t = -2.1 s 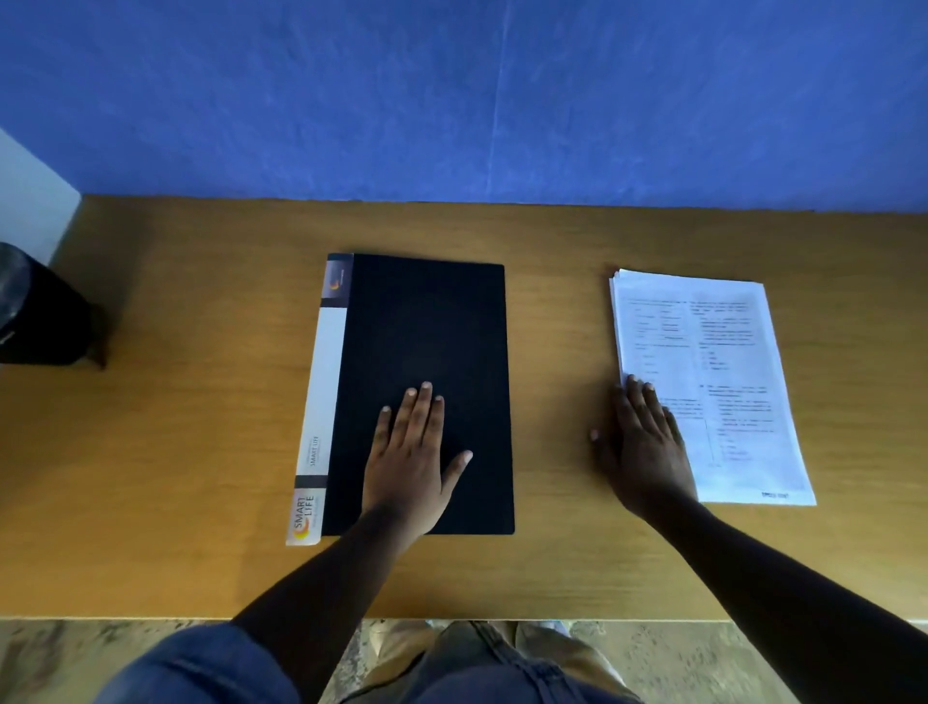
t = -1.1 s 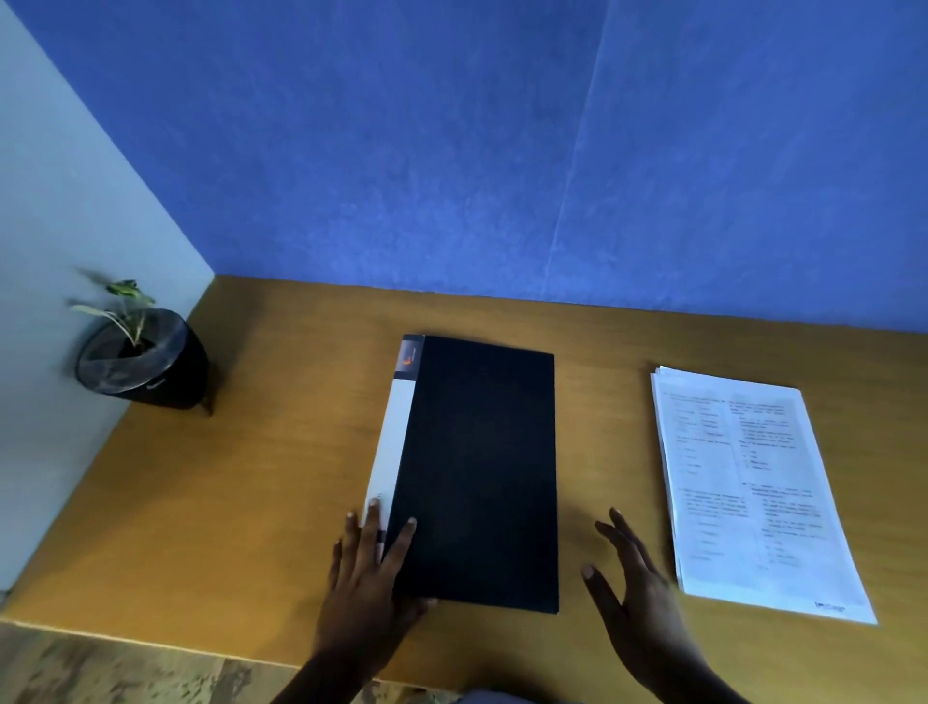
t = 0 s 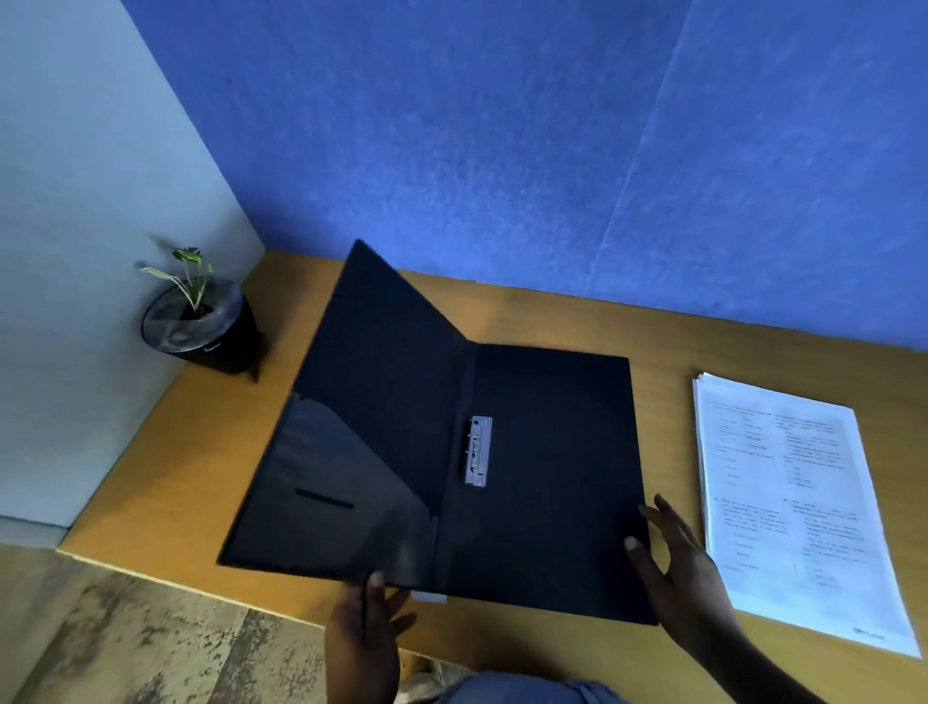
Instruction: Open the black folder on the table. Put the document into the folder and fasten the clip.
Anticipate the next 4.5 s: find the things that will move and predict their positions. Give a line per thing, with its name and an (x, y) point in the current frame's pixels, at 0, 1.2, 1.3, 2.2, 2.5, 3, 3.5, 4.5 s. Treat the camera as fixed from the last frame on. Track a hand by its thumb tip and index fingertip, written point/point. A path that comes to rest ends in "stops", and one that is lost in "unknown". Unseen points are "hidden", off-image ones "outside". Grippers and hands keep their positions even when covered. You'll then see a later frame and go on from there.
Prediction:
left hand: (369, 571)/(376, 555) (465, 471)/(457, 466) (464, 469)/(448, 465) (477, 474)/(448, 468) (480, 429)/(478, 422) (475, 387)/(469, 385) (690, 486)/(659, 468) (767, 475)/(764, 469)
right hand: (626, 542)/(638, 505) (602, 542)/(612, 488) (603, 542)/(612, 490) (594, 552)/(611, 488) (593, 553)/(611, 486) (583, 536)/(611, 483) (810, 533)/(855, 514) (841, 554)/(868, 552)

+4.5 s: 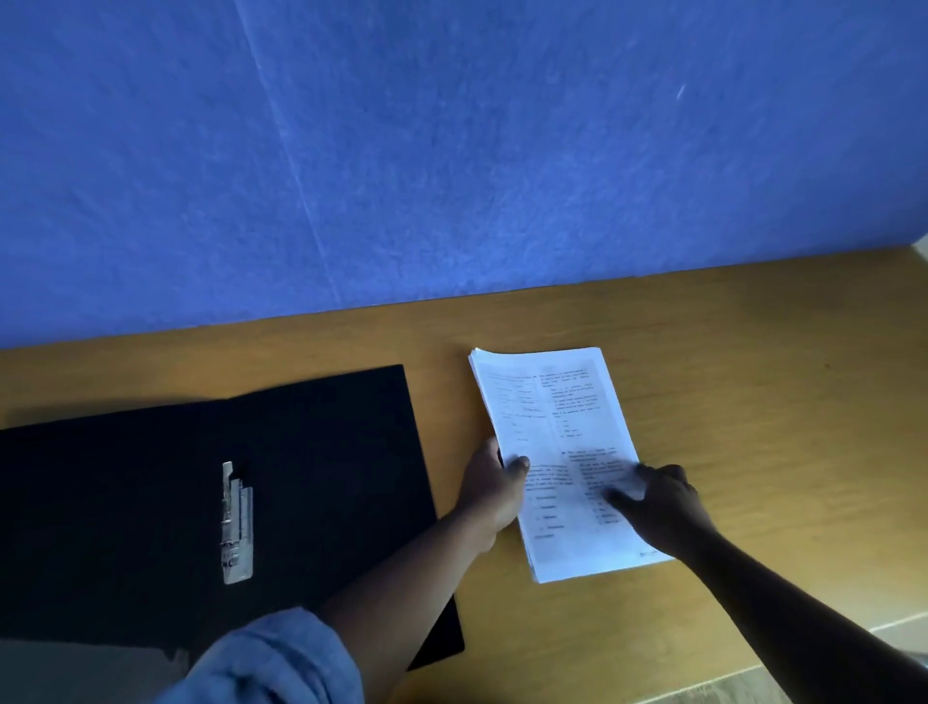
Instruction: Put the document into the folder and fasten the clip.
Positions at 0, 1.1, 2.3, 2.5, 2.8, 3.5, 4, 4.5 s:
stack of printed papers: (568, 460) (293, 467) (218, 531) (239, 510) (282, 470) (347, 509) (326, 526) (322, 521)
left hand: (524, 450)/(524, 442) (255, 519)/(231, 481) (64, 479)/(110, 464) (132, 501)/(115, 466) (214, 498)/(187, 470) (262, 593)/(261, 593) (258, 625)/(239, 591) (270, 689)/(226, 556)
right hand: (605, 493)/(630, 477) (411, 484)/(391, 465) (393, 398)/(346, 401) (363, 445)/(346, 427) (352, 491)/(342, 460) (393, 486)/(400, 472) (374, 483)/(392, 442) (392, 482)/(402, 453)

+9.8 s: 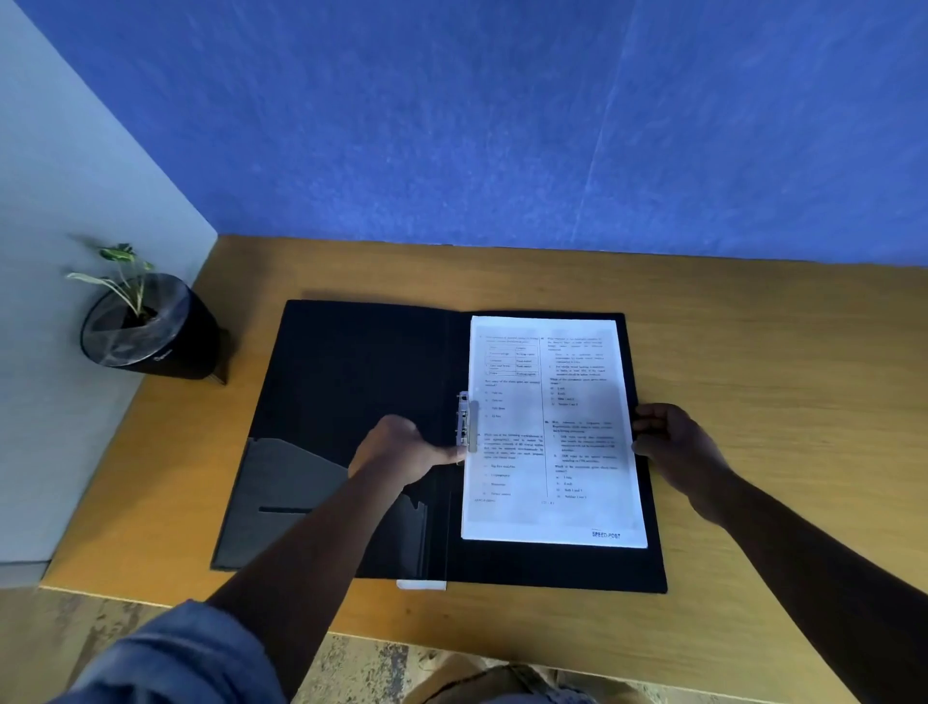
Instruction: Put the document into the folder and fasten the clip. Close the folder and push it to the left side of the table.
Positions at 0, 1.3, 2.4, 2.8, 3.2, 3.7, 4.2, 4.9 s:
black folder: (445, 443) (441, 452) (543, 439) (583, 434) (577, 441) (571, 443) (585, 435) (491, 386)
left hand: (472, 452)/(425, 461) (263, 434)/(249, 442) (538, 418)/(518, 410) (581, 410)/(560, 414) (493, 460)/(459, 454) (510, 462)/(497, 465) (533, 430)/(526, 429) (415, 380)/(410, 383)
right hand: (633, 445)/(634, 414) (629, 564)/(623, 531) (560, 513)/(565, 464) (686, 497)/(691, 435) (692, 503)/(696, 452) (656, 493)/(676, 461) (689, 457)/(684, 459) (585, 359)/(572, 360)

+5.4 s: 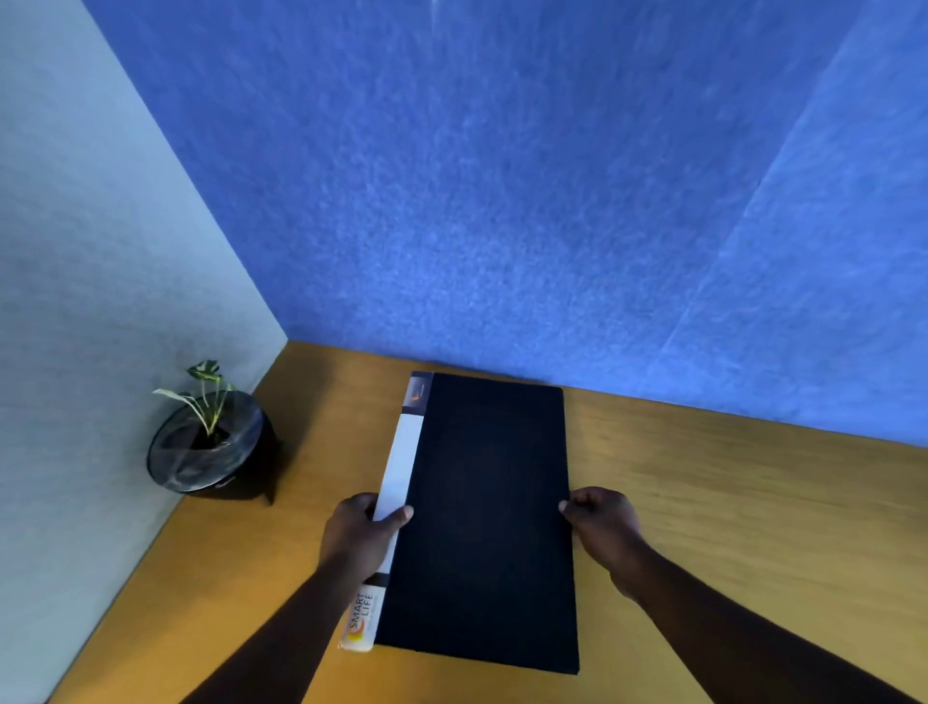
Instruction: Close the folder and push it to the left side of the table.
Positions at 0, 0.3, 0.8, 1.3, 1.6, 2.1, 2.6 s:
black folder: (474, 512) (476, 507) (466, 505) (455, 495) stops
left hand: (411, 504)/(397, 510) (408, 515)/(375, 488) (448, 584)/(420, 536) (433, 576)/(406, 526) (435, 571)/(402, 521) (555, 638)/(517, 555) outside/(589, 619)
right hand: (562, 502)/(559, 512) (569, 528)/(574, 506) (525, 628)/(546, 545) (515, 615)/(530, 534) (530, 617)/(552, 537) (655, 664)/(683, 594) outside/(727, 653)

